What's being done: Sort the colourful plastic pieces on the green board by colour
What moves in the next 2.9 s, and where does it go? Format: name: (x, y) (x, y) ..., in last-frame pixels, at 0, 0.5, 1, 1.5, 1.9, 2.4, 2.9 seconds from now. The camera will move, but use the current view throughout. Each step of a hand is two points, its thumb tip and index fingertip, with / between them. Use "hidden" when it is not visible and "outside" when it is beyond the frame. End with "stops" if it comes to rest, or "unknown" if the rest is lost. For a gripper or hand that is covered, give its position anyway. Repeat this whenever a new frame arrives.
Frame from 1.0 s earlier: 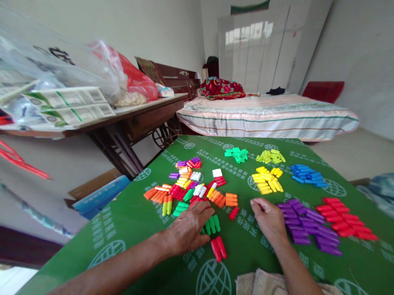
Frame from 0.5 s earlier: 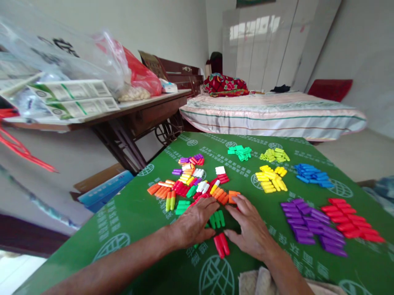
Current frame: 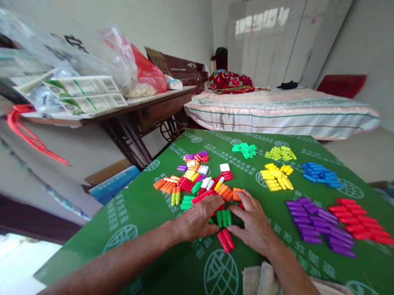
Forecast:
green plastic pieces, bunch 1: (223, 218) (226, 218) (229, 216) (229, 211) (230, 207) (234, 201) (236, 197)
left hand: (218, 231)/(227, 204) (215, 230)/(224, 206) (216, 216)/(221, 215) (216, 218)/(221, 218) (215, 216)/(221, 212) (232, 208)/(229, 200) (240, 202)/(235, 200)
right hand: (232, 227)/(228, 211) (233, 228)/(229, 213) (234, 224)/(232, 210) (235, 218)/(233, 204) (237, 214)/(235, 200) (239, 212)/(237, 195) (239, 209)/(239, 194)

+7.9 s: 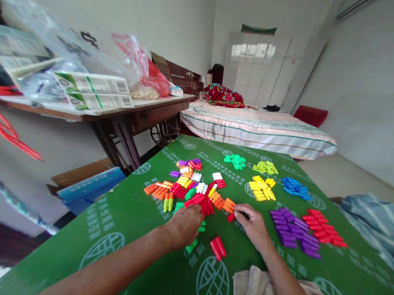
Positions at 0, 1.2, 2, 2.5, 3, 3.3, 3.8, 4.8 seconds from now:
green plastic pieces, bunch 2: (201, 226) (228, 157) hidden hidden hidden hidden hidden hidden
green plastic pieces, bunch 3: (179, 207) (179, 207) (179, 207) (186, 212) (204, 212) (231, 216) (233, 206) hidden
left hand: (196, 233)/(200, 225) (231, 165)/(228, 163) (198, 201)/(198, 203) (180, 219)/(185, 208) (195, 220)/(198, 211) (223, 223)/(227, 215) (233, 216)/(234, 208) unknown
right hand: (236, 213)/(233, 211) (234, 211)/(232, 211) (236, 214)/(233, 213) (236, 214)/(233, 213) (235, 215)/(233, 209) (234, 216)/(232, 211) (234, 213)/(231, 208) (240, 206)/(232, 206)

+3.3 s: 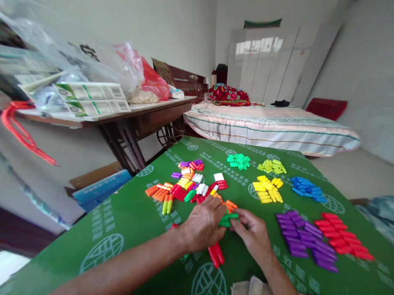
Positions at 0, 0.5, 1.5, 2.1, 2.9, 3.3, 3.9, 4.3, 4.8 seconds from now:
green plastic pieces, bunch 3: (228, 220) (231, 209) hidden (234, 150) hidden hidden hidden hidden hidden
small green plastic pieces: hidden hidden hidden hidden hidden hidden (190, 194) (209, 176) (238, 152)
left hand: (220, 228)/(225, 218) (232, 220)/(233, 211) unknown
right hand: (232, 220)/(231, 214) (233, 217)/(231, 210) (239, 209)/(232, 208) (238, 209)/(232, 210) (237, 211)/(231, 211) (236, 214)/(232, 213) (235, 216)/(232, 213) (233, 214)/(229, 213) (230, 212)/(225, 215)

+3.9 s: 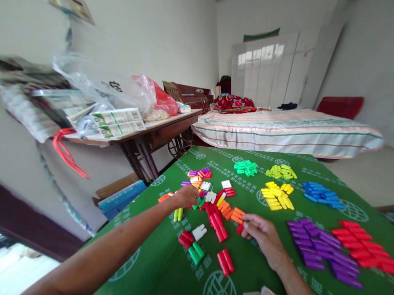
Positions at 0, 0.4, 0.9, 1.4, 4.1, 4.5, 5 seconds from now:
green plastic pieces, bunch 4: (196, 253) (196, 253) hidden hidden (240, 159) hidden hidden
small green plastic pieces: (200, 201) (216, 183) (245, 158) (249, 160) hidden hidden hidden
left hand: (194, 204)/(194, 204) (214, 182)/(215, 178) (247, 156)/(244, 156) (249, 157)/(246, 155) (243, 158)/(239, 156) (221, 166)/(218, 168) (197, 200)/(196, 200)

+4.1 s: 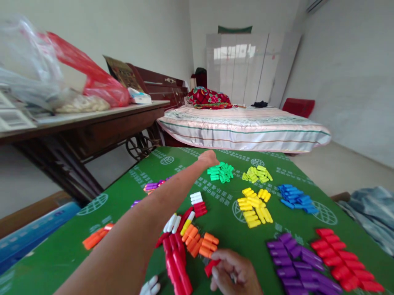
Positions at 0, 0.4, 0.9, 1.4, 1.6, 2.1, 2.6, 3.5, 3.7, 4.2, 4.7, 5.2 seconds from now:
single green plastic piece: (159, 237) (159, 237) (159, 237) (161, 230) (177, 205) (221, 170) (221, 169) hidden hidden hidden hidden hidden
orange plastic pieces, bunch 2: (201, 243) (201, 243) (201, 243) (201, 243) (201, 243) (201, 243) (201, 243) (201, 243) (201, 243) (201, 243) (194, 248) (164, 263)
left hand: (218, 165)/(213, 162) (191, 178)/(187, 180) (152, 237)/(152, 237) (152, 233)/(152, 235) (176, 206)/(174, 209) (219, 172)/(218, 171) (219, 171)/(219, 170) (119, 238)/(120, 223) (120, 240)/(121, 226) (113, 237)/(116, 224) (112, 231)/(116, 225) (112, 231)/(116, 224)
right hand: (212, 267)/(207, 266) (214, 269)/(209, 266) (215, 273)/(211, 266) (213, 270)/(209, 264) (214, 270)/(209, 265) (214, 267)/(207, 265) (213, 266)/(207, 265) (215, 281)/(215, 265) (214, 278)/(216, 263) (206, 272)/(210, 266) (190, 253)/(202, 231) (163, 257)/(173, 241)

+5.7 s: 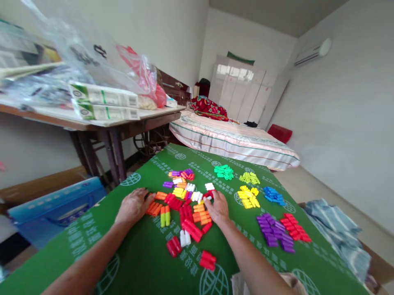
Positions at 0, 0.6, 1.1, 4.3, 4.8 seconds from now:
orange plastic pieces, bunch 1: (154, 209) (154, 209) (147, 213) (308, 217) (304, 219)
dark red plastic pieces: (209, 195) (204, 204) (206, 198) stops
left hand: (154, 196)/(150, 194) (150, 200)/(152, 200) (145, 197)/(149, 202) unknown
right hand: (207, 199)/(212, 192) (200, 211)/(202, 204) (154, 220)/(152, 217) (310, 224)/(313, 210) (308, 227)/(311, 212)

